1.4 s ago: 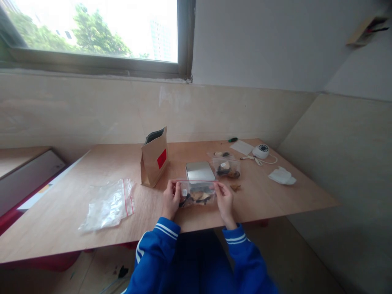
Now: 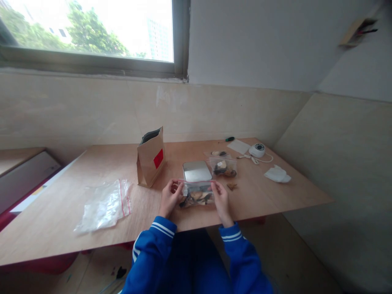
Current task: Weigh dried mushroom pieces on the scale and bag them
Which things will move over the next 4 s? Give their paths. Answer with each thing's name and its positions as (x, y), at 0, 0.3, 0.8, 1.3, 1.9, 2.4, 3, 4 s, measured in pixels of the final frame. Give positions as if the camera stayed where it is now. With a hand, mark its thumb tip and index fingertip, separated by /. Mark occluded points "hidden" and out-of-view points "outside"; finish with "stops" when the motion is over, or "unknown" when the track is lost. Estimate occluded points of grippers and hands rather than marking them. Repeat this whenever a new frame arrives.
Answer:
left hand: (183, 184)/(182, 184) (182, 184)/(181, 184) (182, 185)/(180, 186) (184, 186)/(184, 186) (183, 186)/(180, 190) (186, 187)/(185, 187) (187, 188)/(186, 188) (190, 190)/(188, 189)
right hand: (213, 184)/(211, 182) (212, 184)/(210, 185) (214, 184)/(213, 186) (209, 186)/(207, 185) (210, 187)/(208, 186) (208, 188)/(206, 186) (207, 188)/(206, 187) (204, 190)/(202, 189)

